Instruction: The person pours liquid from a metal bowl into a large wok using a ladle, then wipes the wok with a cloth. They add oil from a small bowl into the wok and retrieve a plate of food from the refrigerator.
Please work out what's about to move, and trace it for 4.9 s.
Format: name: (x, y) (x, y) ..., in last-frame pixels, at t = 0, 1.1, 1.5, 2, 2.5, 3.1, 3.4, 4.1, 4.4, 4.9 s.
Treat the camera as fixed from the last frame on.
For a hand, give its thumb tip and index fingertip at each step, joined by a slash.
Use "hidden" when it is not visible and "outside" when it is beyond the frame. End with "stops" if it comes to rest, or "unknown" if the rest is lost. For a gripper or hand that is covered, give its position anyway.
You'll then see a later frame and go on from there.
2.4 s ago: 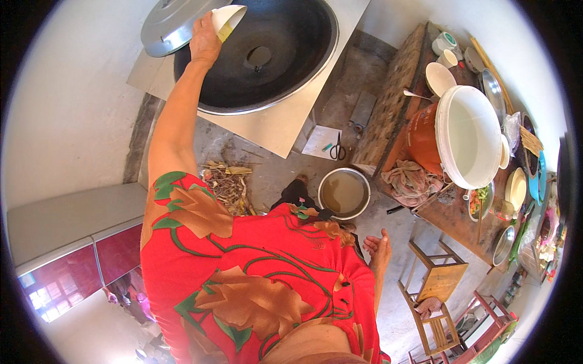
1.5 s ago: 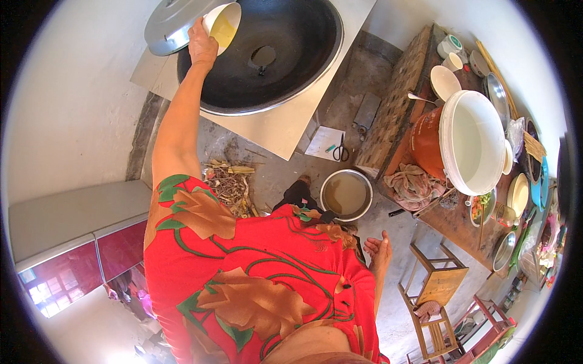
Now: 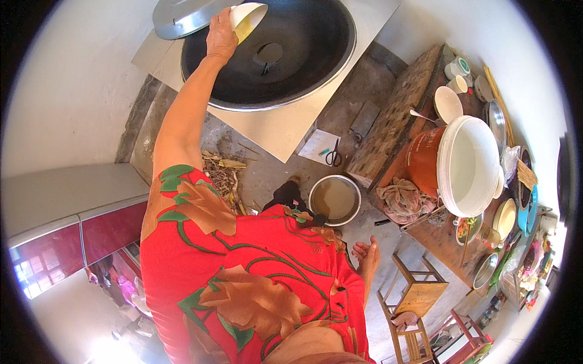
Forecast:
small white bowl of oil: (246, 20) (255, 23) (256, 24) (257, 27) (258, 29) (260, 32) (257, 32) (240, 46) (235, 59) (263, 64)
left hand: (230, 27)/(231, 9) (239, 32)/(240, 13) (240, 32)/(241, 14) (240, 36)/(242, 16) (242, 39)/(245, 20) (243, 42)/(248, 22) (241, 43)/(245, 22) (228, 49)/(217, 38) (228, 67)/(230, 61) (252, 81)/(264, 71)
right hand: (376, 244)/(372, 237) (377, 245)/(374, 237) (376, 245)/(373, 238) (376, 245)/(373, 238) (375, 245)/(371, 238) (375, 246)/(371, 239) (374, 245)/(370, 238) (372, 246)/(369, 238) (373, 245)/(368, 238) (364, 238)/(365, 226)

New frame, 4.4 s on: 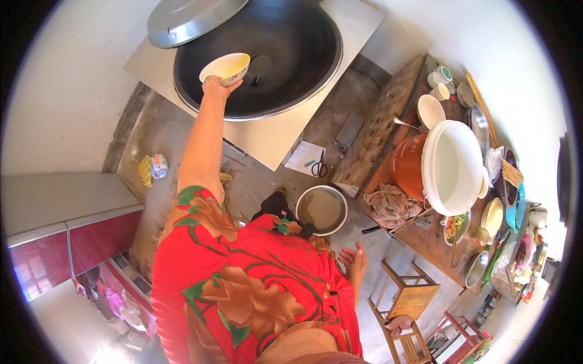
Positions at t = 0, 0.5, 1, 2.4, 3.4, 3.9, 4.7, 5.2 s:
small white bowl of oil: (225, 69) (253, 75) (338, 146) (257, 111) (241, 126) (327, 205) (410, 244) (408, 275)
left hand: (218, 77)/(220, 72) (242, 91)/(253, 81) (317, 157)/(334, 152) (253, 136)/(258, 119) (231, 144)/(235, 130) (313, 206)/(319, 192) (405, 239)/(407, 235) (410, 268)/(410, 265)
right hand: (362, 249)/(357, 243) (354, 242)/(354, 230) (351, 207)/(378, 164) (283, 140)/(279, 93) (284, 91)/(287, 83) (400, 232)/(388, 215) (415, 304)/(420, 285) (411, 293)/(411, 282)

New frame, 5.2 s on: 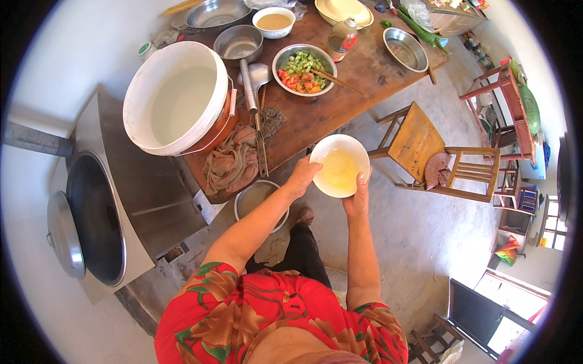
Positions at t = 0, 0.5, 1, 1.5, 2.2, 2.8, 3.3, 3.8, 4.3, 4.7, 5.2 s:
small white bowl of oil: (340, 166) (391, 131) (379, 83) (368, 69) (368, 64) stops
left hand: (324, 165)/(327, 158) (304, 144)/(299, 129) (303, 148)/(298, 131) (305, 149)/(299, 133) (307, 146)/(301, 131) (307, 147)/(302, 132) (306, 147)/(300, 131) (306, 148)/(300, 131) (309, 145)/(302, 129) (314, 164)/(311, 146) (271, 224)/(271, 215)
right hand: (364, 173)/(356, 163) (404, 140)/(401, 133) (390, 89)/(397, 91) (379, 71)/(384, 74) (346, 62)/(345, 52) (291, 64)/(296, 64) (296, 63)/(296, 62) (288, 62)/(288, 49) (344, 135)/(346, 122) (347, 171)/(343, 165) (332, 205)/(333, 199)

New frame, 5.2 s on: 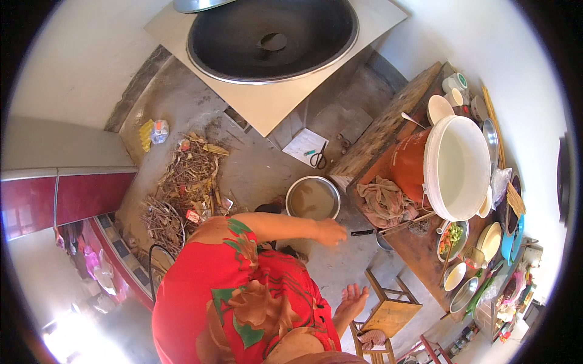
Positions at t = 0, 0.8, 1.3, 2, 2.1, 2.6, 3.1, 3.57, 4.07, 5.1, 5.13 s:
left hand: (335, 245)/(342, 241) (338, 259)/(344, 257) (321, 246)/(326, 242) (289, 211)/(293, 206) (288, 213)/(291, 208) (280, 233)/(285, 226) (266, 239)/(268, 229) (278, 247)/(280, 235) (315, 285)/(313, 279) (326, 330)/(329, 327) (324, 334)/(327, 330)
right hand: (369, 294)/(366, 287) (350, 340)/(350, 332) (348, 332)/(347, 325) (367, 289)/(364, 279) (365, 286)/(363, 276) (359, 323)/(356, 314) (331, 358)/(331, 350) (317, 361)/(317, 353) outside (243, 358)/(245, 353) (242, 358)/(244, 353)

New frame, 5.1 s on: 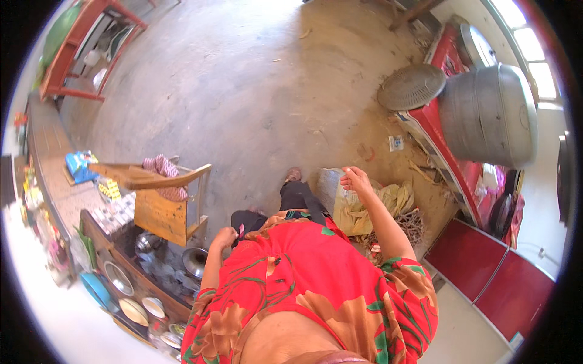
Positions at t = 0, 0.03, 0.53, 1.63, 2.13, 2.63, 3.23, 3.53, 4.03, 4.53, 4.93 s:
left hand: (238, 234)/(235, 235) (238, 228)/(236, 229) (262, 157)/(257, 158) (359, 111)/(353, 108) (373, 113)/(370, 110) (414, 131)/(411, 127) (435, 158)/(432, 155) (439, 161)/(437, 157) (462, 192)/(461, 190) (482, 213)/(481, 213) (509, 242)/(512, 239)
right hand: (348, 169)/(343, 170) (349, 166)/(345, 167) (385, 179)/(384, 178) (435, 194)/(432, 195) (412, 237)/(407, 238) (438, 246)/(434, 246) (459, 245)/(455, 245) (448, 251)/(443, 250) (442, 270)/(438, 269) (468, 274)/(466, 274) (460, 262)/(456, 261)

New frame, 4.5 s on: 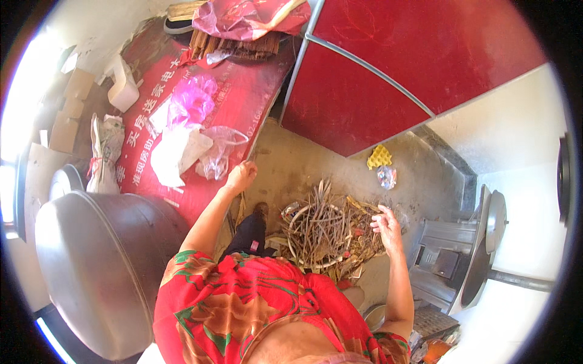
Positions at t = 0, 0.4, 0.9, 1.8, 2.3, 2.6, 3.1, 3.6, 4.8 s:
red upper refrigerator door: (433, 47) (433, 47) (436, 35) (507, 126) (525, 168) (525, 170) (519, 172) (520, 173) (490, 159)
left hand: (255, 173)/(255, 171) (296, 48)/(288, 36) (328, 12)/outside (351, 193)/(343, 167) (350, 172)/(347, 157) (341, 158)/(340, 145) (329, 163)/(327, 151) (313, 163)/(310, 152) (235, 175)/(231, 168)
right hand: (378, 219)/(379, 208) (353, 243)/(352, 237) (355, 261)/(354, 257) (390, 226)/(411, 210) (435, 261)/(459, 262) (454, 258)/(473, 273) (467, 255)/(482, 269) (469, 254)/(483, 266) (406, 197)/(416, 190)

